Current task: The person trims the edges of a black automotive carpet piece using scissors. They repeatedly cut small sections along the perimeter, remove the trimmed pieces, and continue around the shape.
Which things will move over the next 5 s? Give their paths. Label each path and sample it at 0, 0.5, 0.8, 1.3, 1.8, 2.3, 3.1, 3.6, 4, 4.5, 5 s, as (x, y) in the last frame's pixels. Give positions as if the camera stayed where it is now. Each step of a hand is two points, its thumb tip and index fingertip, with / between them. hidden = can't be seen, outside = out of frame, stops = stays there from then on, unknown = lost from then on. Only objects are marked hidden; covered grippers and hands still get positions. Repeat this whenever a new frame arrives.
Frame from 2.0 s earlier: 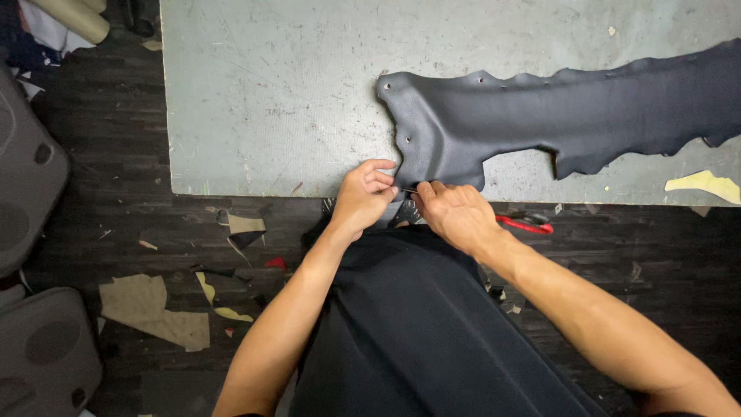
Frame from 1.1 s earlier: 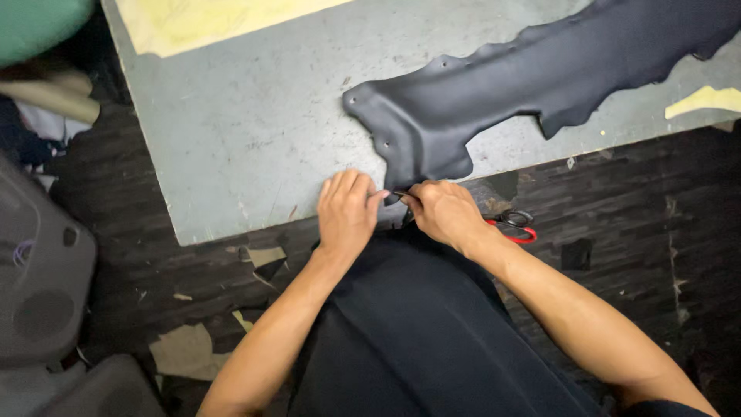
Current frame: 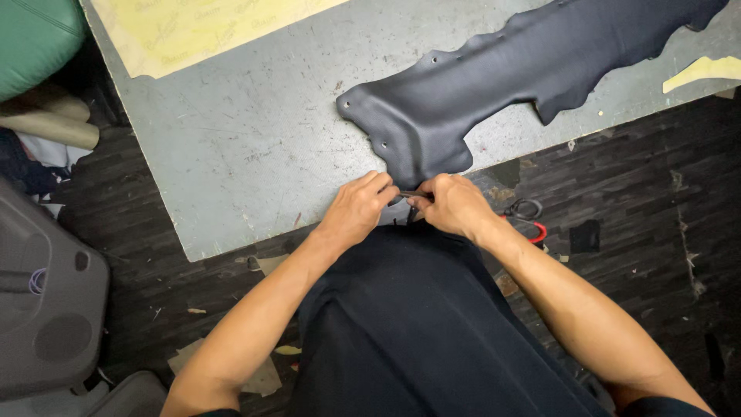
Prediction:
black automotive carpet panel: (523, 68) (518, 68) (518, 68) (522, 68) (521, 62) (519, 69) (527, 68) (528, 61) (520, 74) (478, 105) (477, 115)
scissors with red and black handles: (506, 217) (499, 202) (500, 191) (499, 233) (487, 241) (467, 252) (449, 224) (476, 287) (526, 276) (522, 190) (580, 230)
left hand: (384, 200)/(395, 192) (389, 197)/(389, 193) (389, 199)/(390, 192) (388, 197)/(391, 189) (388, 196)/(389, 187) (386, 193)/(387, 185) (399, 191)/(382, 177) (395, 193)/(381, 184) (367, 200)/(354, 184) (368, 224)/(353, 216) (375, 202)/(365, 200)
right hand: (411, 200)/(422, 197) (405, 205)/(417, 196) (403, 198)/(416, 200) (410, 201)/(416, 200) (404, 200)/(409, 205) (400, 205)/(405, 203) (436, 211)/(435, 214) (464, 200)/(455, 207) (512, 197)/(501, 206) (517, 194)/(509, 204) (519, 175)/(512, 186)

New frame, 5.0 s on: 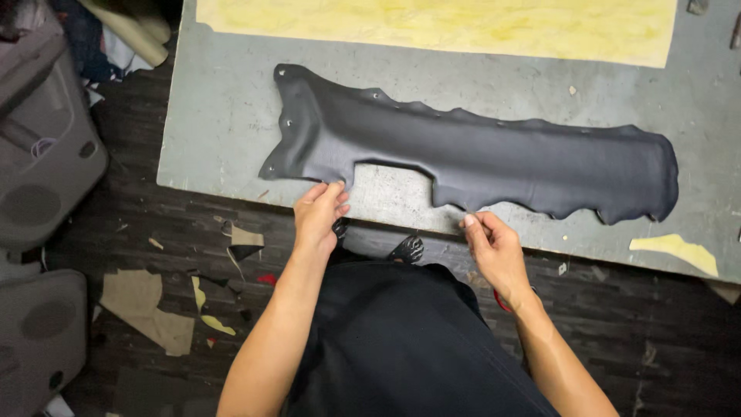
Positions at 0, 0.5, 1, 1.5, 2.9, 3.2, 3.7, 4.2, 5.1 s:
scissors with red and black handles: (498, 295) (456, 212) (442, 194) (374, 159) (370, 167) (376, 153) (376, 142) (377, 150) (376, 190)
left hand: (340, 184)/(336, 182) (345, 186)/(347, 190) (337, 191)/(345, 188) (343, 188)/(348, 180) (336, 182)/(346, 185) (337, 174)/(348, 176) (343, 168)/(349, 165) (345, 174)/(348, 171) (353, 187)/(350, 187)
right hand: (467, 219)/(460, 228) (449, 214)/(446, 222) (356, 193)/(354, 173) (351, 162)/(356, 159) (347, 169)/(354, 166) (350, 154)/(356, 159) (351, 146)/(355, 153) (354, 156)/(358, 161) (373, 196)/(373, 182)

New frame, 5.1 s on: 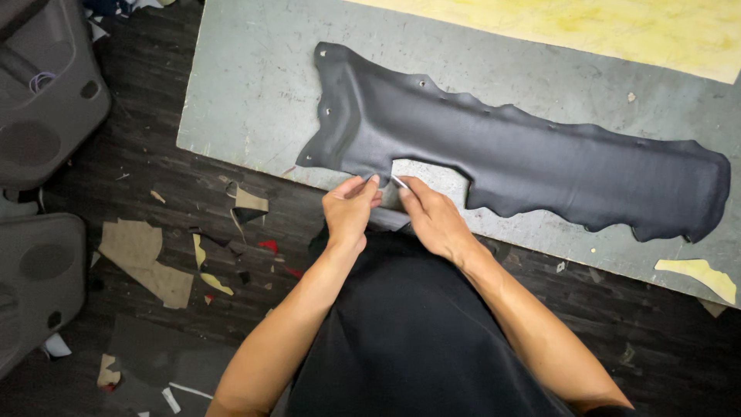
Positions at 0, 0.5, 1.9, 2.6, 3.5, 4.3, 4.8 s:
black automotive carpet panel: (498, 151) (496, 155) (492, 150) (495, 151) (486, 142) (489, 140) (486, 118)
scissors with red and black handles: (403, 185) (461, 195) (412, 245) (407, 255) (376, 242) (412, 215) (437, 171)
left hand: (375, 178)/(370, 178) (375, 180)/(365, 184) (365, 183)/(362, 184) (366, 172)/(369, 185) (374, 183)/(374, 186) (374, 174)/(371, 175) (380, 161)/(380, 163)
right hand: (400, 192)/(399, 176) (441, 190)/(437, 191) (409, 303)/(410, 277) (402, 296)/(396, 287) (368, 294)/(374, 282) (426, 268)/(425, 253) (475, 215)/(467, 200)

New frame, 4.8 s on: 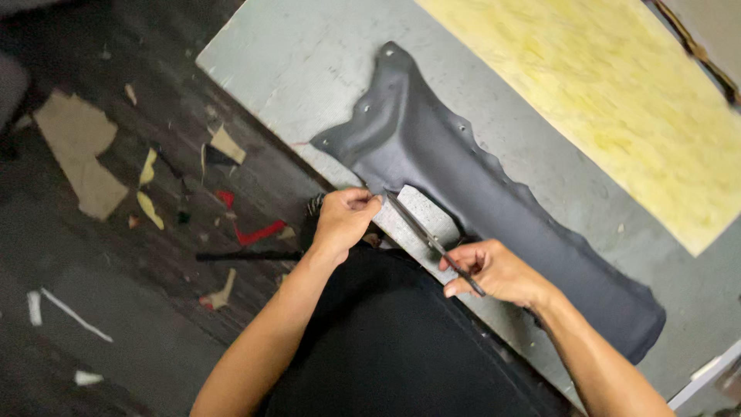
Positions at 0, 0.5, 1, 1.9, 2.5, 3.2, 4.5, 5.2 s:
black automotive carpet panel: (492, 208) (502, 198) (501, 202) (500, 205) (526, 220) (527, 219) (529, 230) (526, 231)
scissors with red and black handles: (432, 241) (435, 205) (428, 182) (547, 154) (583, 159) stops
left hand: (381, 198)/(380, 199) (393, 190)/(391, 189) (393, 194)/(393, 195) (400, 188)/(400, 187) (402, 190)/(407, 197) (407, 192)/(412, 195) (412, 190)/(409, 195) (412, 192)/(405, 199)
right hand: (444, 292)/(443, 274) (492, 250)/(479, 230) (502, 216)/(484, 196) (581, 197)/(573, 153) (435, 202)/(432, 206) (424, 212)/(433, 192) (430, 197)/(425, 201) (426, 198)/(422, 203)

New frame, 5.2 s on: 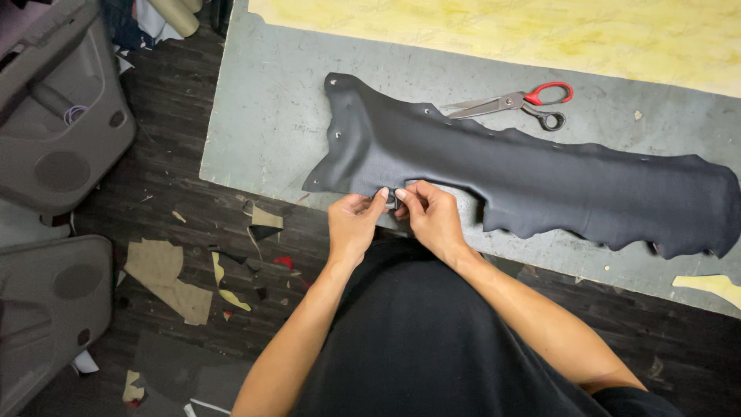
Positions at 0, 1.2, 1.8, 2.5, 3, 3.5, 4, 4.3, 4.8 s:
right hand: (399, 193)/(398, 199) (399, 198)/(401, 197) (399, 193)/(403, 191) (399, 200)/(406, 203) (399, 192)/(400, 197) (392, 193)/(397, 195) (393, 208)/(394, 206) (395, 199)/(393, 204) (395, 198)/(393, 199)

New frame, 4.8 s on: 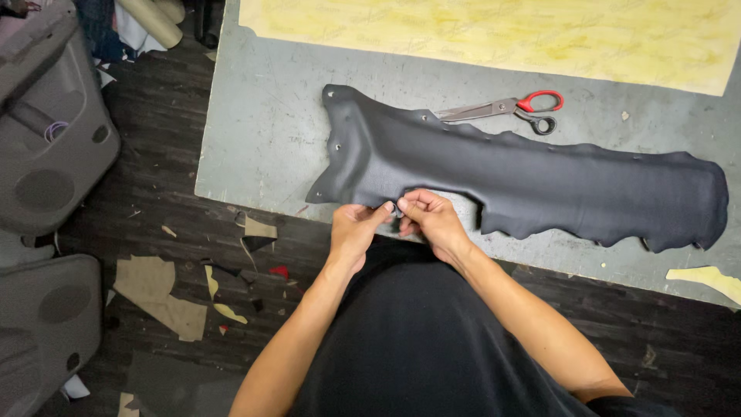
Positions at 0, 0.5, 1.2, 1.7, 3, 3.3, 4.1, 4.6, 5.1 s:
black automotive carpet panel: (501, 180) (498, 176) (500, 176) (449, 173) (450, 184) (457, 198) (454, 187) (452, 182) (449, 181)
scissors with red and black handles: (505, 107) (505, 107) (505, 107) (505, 107) (561, 53) (575, 145) (556, 267) (472, 250) (463, 247)
left hand: (389, 207)/(390, 210) (386, 205)/(386, 211) (380, 201)/(386, 207) (319, 196)/(317, 192) (442, 237)/(428, 225) (442, 246)/(431, 238) (447, 243)/(439, 236) stops
right hand: (402, 202)/(399, 203) (397, 214)/(395, 206) (390, 201)/(406, 214) (469, 251)/(464, 230) (573, 63)/(572, 52) (569, 132)/(564, 137) (479, 255)/(481, 247) (467, 250)/(471, 250) (464, 246)/(467, 250)

